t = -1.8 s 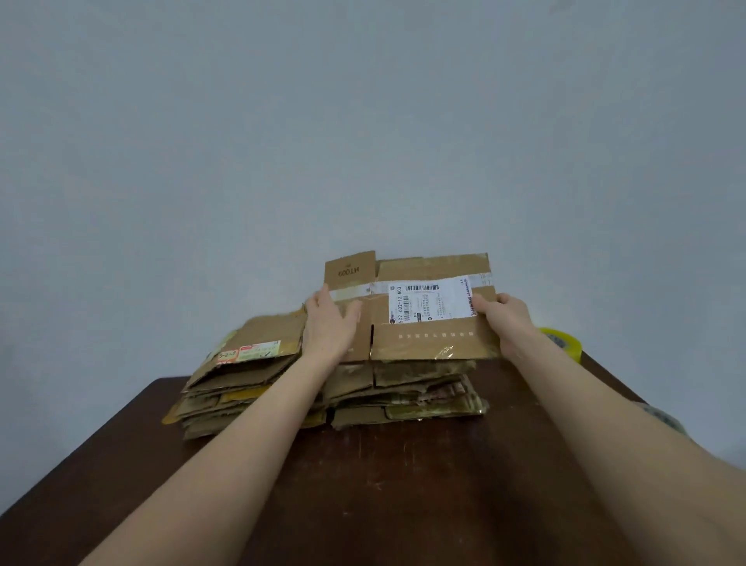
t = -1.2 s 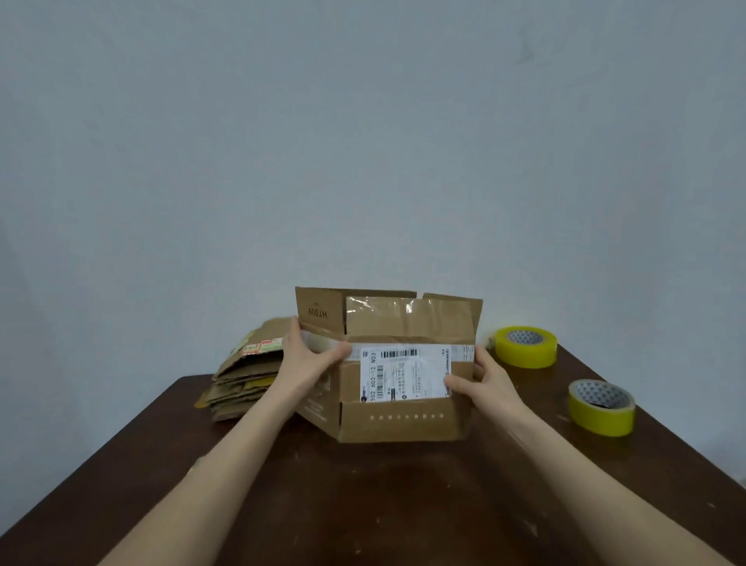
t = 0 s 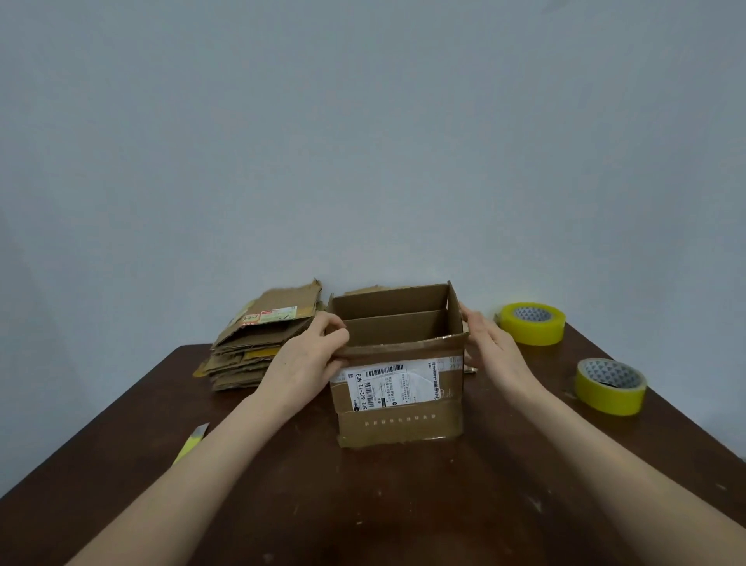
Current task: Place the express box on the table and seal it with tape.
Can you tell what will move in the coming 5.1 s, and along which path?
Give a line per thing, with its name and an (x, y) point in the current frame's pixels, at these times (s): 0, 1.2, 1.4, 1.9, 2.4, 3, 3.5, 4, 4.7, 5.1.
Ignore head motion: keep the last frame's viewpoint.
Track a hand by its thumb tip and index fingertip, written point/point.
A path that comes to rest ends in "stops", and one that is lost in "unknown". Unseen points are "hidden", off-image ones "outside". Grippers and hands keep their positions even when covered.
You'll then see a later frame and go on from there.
brown cardboard box with white barcode label: (397, 368) (401, 378) (401, 382) (405, 382) (402, 389) (399, 392) (405, 393) (405, 388) stops
thin roll of yellowish packing tape: (610, 386) (610, 386) (610, 386) (610, 386) (610, 386) (610, 386) (610, 386) (528, 352) (399, 316) (392, 311)
left hand: (342, 363)/(335, 354) (354, 353)/(325, 356) (354, 335)/(341, 343) (365, 345)/(335, 323) (410, 366)/(396, 321) (405, 369)/(396, 325) (439, 373)/(435, 322) (425, 375)/(412, 324) (372, 287)/(369, 303) (333, 300)/(336, 318)
right hand: (471, 304)/(452, 300) (446, 327)/(437, 330) (453, 313)/(436, 327) (425, 342)/(446, 295) (424, 371)/(421, 324) (417, 364)/(422, 327) (538, 375)/(551, 352) (534, 349)/(531, 331) (369, 279)/(374, 272) (384, 298)/(389, 279)

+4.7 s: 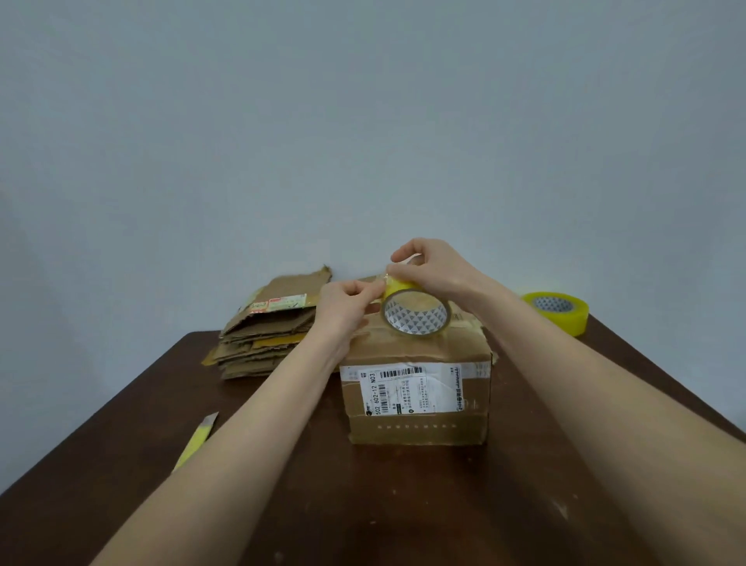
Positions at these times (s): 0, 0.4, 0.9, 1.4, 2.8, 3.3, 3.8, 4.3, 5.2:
brown cardboard box with white barcode label: (417, 380) (417, 380) (417, 380) (417, 380) (416, 383) (417, 382) (368, 388) (362, 388) (359, 387)
thin roll of yellowish packing tape: (416, 307) (408, 302) (412, 307) (406, 309) (450, 305) (509, 311) (454, 316) (472, 331) (469, 352)
left hand: (387, 276)/(384, 293) (345, 290)/(348, 308) (322, 324)/(325, 336) (331, 335)/(322, 334) (426, 367)/(408, 308) (425, 366)/(411, 310) (390, 380)/(365, 319) (412, 385)/(395, 319) (433, 367)/(418, 320)
right hand: (383, 268)/(389, 260) (400, 288)/(405, 268) (383, 283)/(399, 271) (377, 287)/(383, 265) (457, 300)/(463, 279) (498, 280)/(492, 269) (457, 299)/(463, 286) (461, 315)/(461, 288) (455, 330)/(456, 309)

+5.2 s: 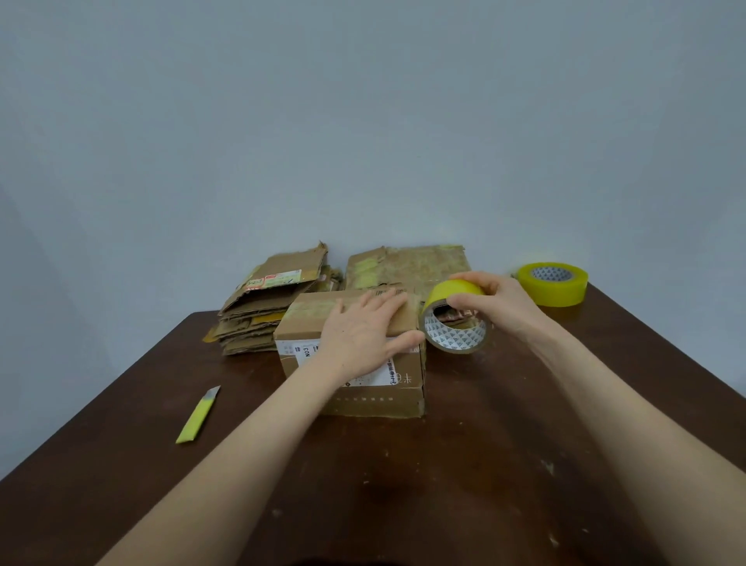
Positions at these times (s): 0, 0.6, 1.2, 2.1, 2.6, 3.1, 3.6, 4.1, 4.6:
brown cardboard box with white barcode label: (352, 356) (347, 350) (343, 352) (343, 352) (343, 346) (353, 342) (352, 343) (356, 338) (359, 336)
thin roll of yellowish packing tape: (456, 316) (455, 329) (440, 324) (441, 327) (445, 336) (482, 334) (484, 350) stops
yellow utility knife: (198, 414) (198, 414) (198, 414) (212, 320) (407, 294) (401, 298) (400, 297) (429, 302) (438, 300)
left hand: (422, 334)/(409, 289) (408, 334)/(398, 289) (303, 339)/(298, 324) (219, 331)/(204, 315) (409, 293)/(399, 289) (406, 296)/(398, 294) (406, 296)/(399, 304) (426, 302)/(432, 307) (430, 301)/(427, 294)
right hand: (445, 298)/(446, 277) (451, 316)/(455, 294) (425, 303)/(441, 279) (428, 301)/(442, 287) (442, 306)/(450, 324) (463, 320)/(472, 327) (465, 323)/(463, 315) (471, 313)/(467, 315) (476, 315)/(470, 318)

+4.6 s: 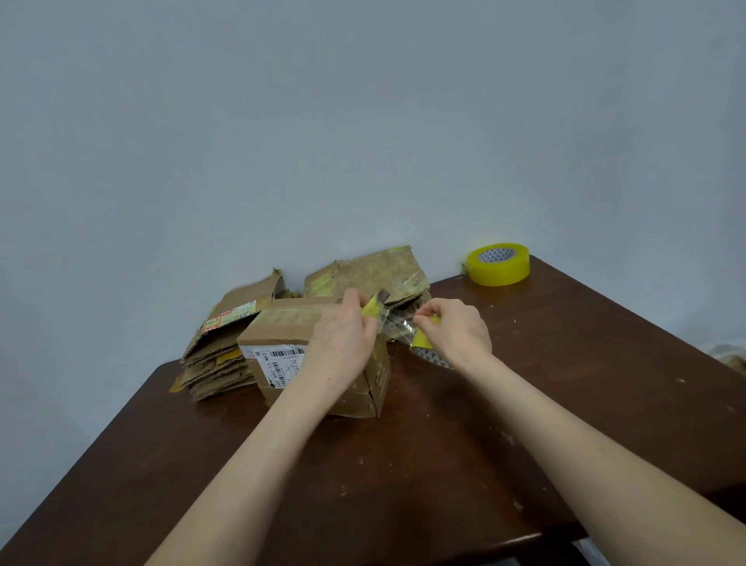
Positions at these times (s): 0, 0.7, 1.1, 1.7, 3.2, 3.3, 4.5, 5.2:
thin roll of yellowish packing tape: (435, 342) (435, 350) (432, 347) (430, 330) (460, 337) (474, 322) (498, 313) (489, 313)
yellow utility knife: (373, 306) (377, 318) (377, 319) (377, 319) (409, 348) (439, 355) (478, 383) (478, 383)
left hand: (369, 308)/(367, 302) (375, 320)/(373, 310) (373, 317)/(366, 312) (370, 321)/(367, 308) (408, 345)/(404, 339) (433, 357)/(436, 353) (468, 296)/(463, 279) (469, 286)/(468, 292)
right hand: (419, 311)/(415, 314) (418, 312)/(414, 316) (417, 313)/(414, 317) (418, 304)/(415, 309) (459, 298)/(450, 301) (475, 288)/(466, 290) (496, 280)/(492, 285) (483, 284)/(481, 282)

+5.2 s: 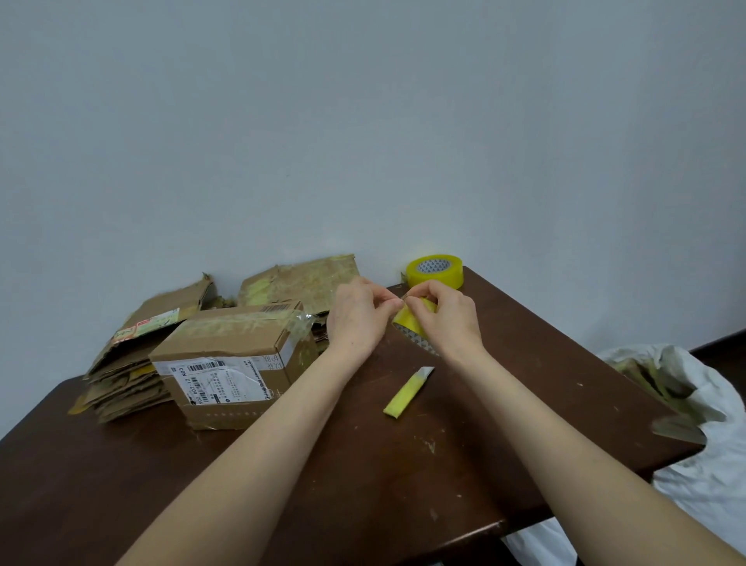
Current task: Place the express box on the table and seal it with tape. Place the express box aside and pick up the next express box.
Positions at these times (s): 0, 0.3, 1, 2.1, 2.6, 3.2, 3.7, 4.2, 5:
brown cardboard box with white barcode label: (235, 366) (235, 366) (235, 366) (129, 388) outside outside outside (31, 378) (31, 378)
thin roll of yellowish packing tape: (418, 323) (419, 318) (451, 360) stops
small worn cardboard box with red and green stickers: (150, 321) (150, 321) (150, 321) (150, 321) (150, 321) (150, 321) (150, 321) (141, 319) (192, 342)
left hand: (398, 296)/(397, 302) (404, 299)/(397, 317) (192, 276)/(197, 271) outside/(10, 357) outside outside outside (90, 370)/(81, 358) (174, 341)/(128, 330)
right hand: (411, 295)/(410, 293) (416, 297)/(412, 289) (314, 294)/(319, 278) (164, 345)/(214, 331) (2, 472)/(38, 418) outside/(46, 410) (15, 444)/(36, 408) (180, 295)/(217, 283) (231, 356)/(245, 314)

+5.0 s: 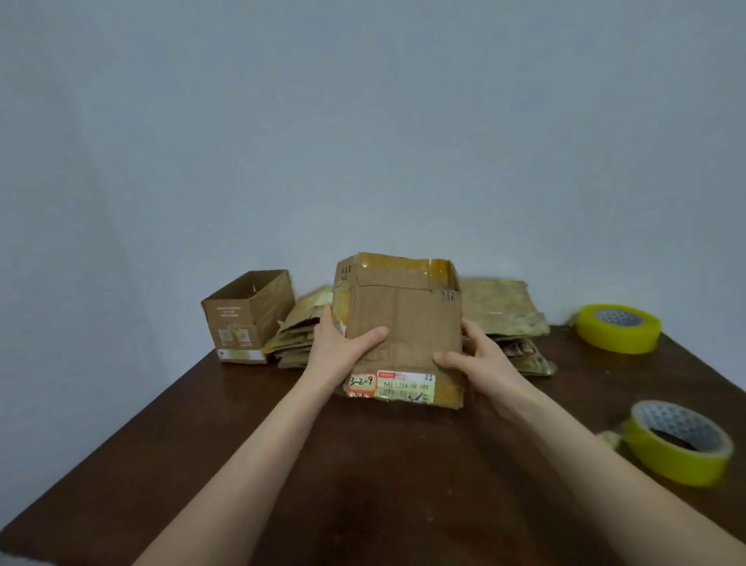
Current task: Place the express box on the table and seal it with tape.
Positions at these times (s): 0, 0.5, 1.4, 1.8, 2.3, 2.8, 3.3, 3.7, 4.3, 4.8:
small worn cardboard box with red and green stickers: (399, 330) (442, 381) (433, 387) (449, 399) (449, 395) (437, 366) (442, 402) (431, 399) (436, 410) (439, 408)
left hand: (393, 326)/(340, 303) (427, 377)/(404, 345) (399, 334)/(394, 319) (374, 383)/(389, 302) (412, 396)/(418, 359) (395, 304)/(398, 276) (394, 361)/(372, 309) (407, 370)/(400, 345) (410, 351)/(417, 338) (425, 357)/(429, 341)
right hand: (431, 355)/(443, 318) (472, 379)/(495, 349) (462, 392)/(482, 321) (488, 337)/(476, 367) (509, 325)/(476, 361) (501, 344)/(493, 337) (503, 308)/(477, 335) (461, 364)/(453, 336) (448, 362)/(448, 336) (453, 369)/(454, 345)

